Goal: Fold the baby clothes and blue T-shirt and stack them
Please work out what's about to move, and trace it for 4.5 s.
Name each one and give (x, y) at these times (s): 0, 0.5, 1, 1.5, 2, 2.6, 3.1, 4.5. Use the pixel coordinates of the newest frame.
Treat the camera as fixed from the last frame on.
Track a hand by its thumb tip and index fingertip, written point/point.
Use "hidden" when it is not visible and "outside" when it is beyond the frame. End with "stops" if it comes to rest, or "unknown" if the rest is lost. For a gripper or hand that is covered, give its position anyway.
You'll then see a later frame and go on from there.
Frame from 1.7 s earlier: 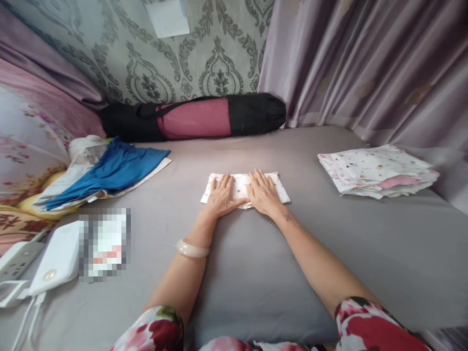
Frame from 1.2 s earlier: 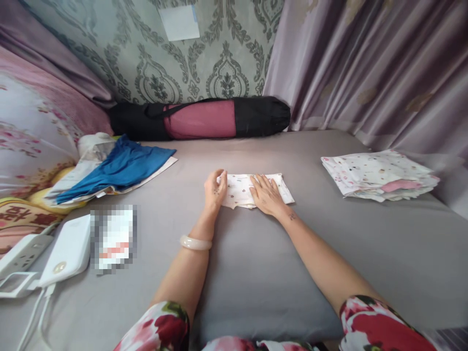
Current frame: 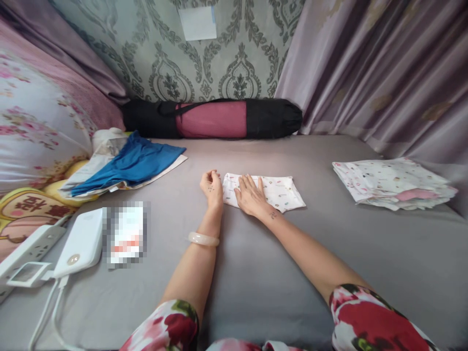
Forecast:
left hand: (213, 172)/(216, 171) (213, 172)/(216, 172) (213, 172)/(216, 171) (214, 172)/(218, 171) (244, 180)/(245, 172) (252, 189)/(253, 182) (255, 192)/(254, 182) (225, 181)/(224, 184)
right hand: (237, 188)/(239, 178) (232, 189)/(238, 177) (226, 186)/(229, 175) (226, 186)/(228, 176) (255, 186)/(256, 176) (260, 187)/(260, 177) (265, 188)/(266, 178) (296, 183)/(294, 189)

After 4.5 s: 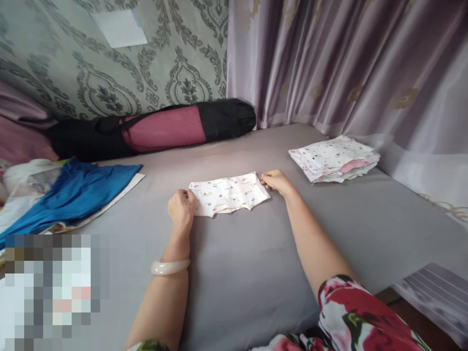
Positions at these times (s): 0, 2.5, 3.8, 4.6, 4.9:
white patterned baby garment: (226, 195) (335, 145) (335, 150) (328, 155) (328, 153)
right hand: (261, 176)/(260, 182) (378, 130)/(372, 126) (368, 136)/(363, 135) (352, 135)/(347, 139) (351, 139)/(345, 141)

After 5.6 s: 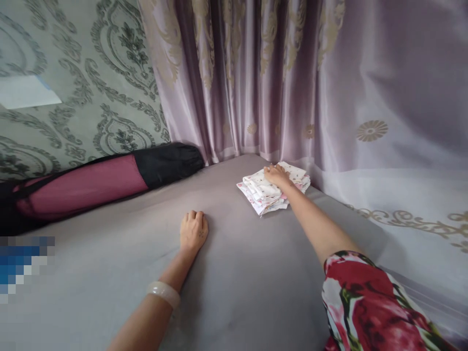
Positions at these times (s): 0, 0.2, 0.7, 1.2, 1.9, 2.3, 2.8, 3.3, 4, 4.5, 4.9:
blue Pepsi T-shirt: (15, 260) (15, 260) (15, 260) (15, 260) (15, 260) (15, 260) (15, 260) (15, 260) outside outside outside
left hand: (203, 218)/(203, 217) (203, 218)/(203, 217) (203, 218)/(202, 219) (202, 218)/(201, 219) (202, 219)/(202, 216) (191, 213)/(196, 209) (176, 216)/(179, 211) (48, 270)/(61, 256) outside outside outside
right hand: (266, 167)/(269, 169) (263, 172)/(268, 171) (257, 175)/(262, 169) (246, 189)/(248, 177) (222, 204)/(221, 195) (199, 222)/(198, 219) (191, 227)/(192, 219) stops

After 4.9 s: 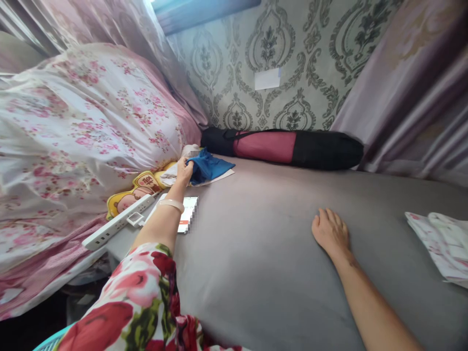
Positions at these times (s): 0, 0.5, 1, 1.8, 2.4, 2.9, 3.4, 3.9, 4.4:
blue Pepsi T-shirt: (207, 167) (229, 171) (265, 186) (297, 197) (335, 220) (322, 229) (318, 226) (328, 230) (324, 232)
left hand: (192, 161)/(192, 162) (226, 155)/(225, 159) (275, 170)/(273, 175) (300, 180)/(295, 184) (293, 201)/(300, 186) (292, 199)/(294, 199) (290, 204)/(292, 193) (298, 202)/(304, 201) (321, 210)/(321, 211)
right hand: (318, 217)/(319, 211) (318, 218)/(319, 211) (316, 216)/(315, 208) (327, 208)/(323, 200) (381, 197)/(375, 194) (354, 222)/(351, 225) (310, 236)/(309, 230) (355, 214)/(351, 218) (338, 211)/(324, 201)

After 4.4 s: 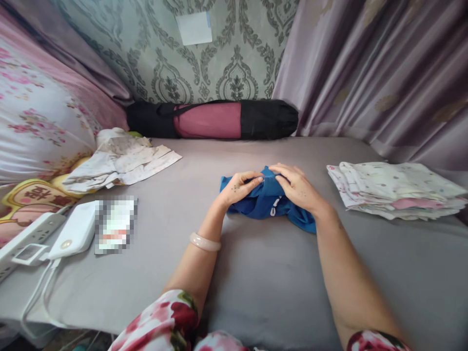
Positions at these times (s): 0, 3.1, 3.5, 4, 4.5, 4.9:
blue Pepsi T-shirt: (269, 200) (248, 146) (254, 141) (261, 125) (260, 132) (254, 137)
left hand: (265, 180)/(267, 180) (184, 29)/(177, 28) (192, 47)/(181, 41) unknown
right hand: (280, 177)/(268, 170) (355, 22)/(348, 37) (335, 34)/(339, 43) outside/(346, 10) (344, 6)/(342, 28) outside/(347, 10)

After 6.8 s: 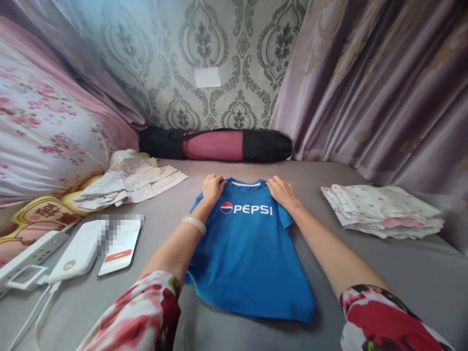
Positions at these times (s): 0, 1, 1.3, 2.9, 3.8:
blue Pepsi T-shirt: (247, 239) (248, 223) (244, 223) (245, 217) (249, 220)
left hand: (226, 180)/(224, 182) (227, 174)/(224, 175) (218, 174)/(212, 181) (197, 204)/(191, 205) (199, 250)/(189, 243)
right hand: (268, 184)/(267, 184) (262, 176)/(262, 177) (271, 171)/(272, 183) (298, 199)/(297, 204) (295, 259)/(316, 268)

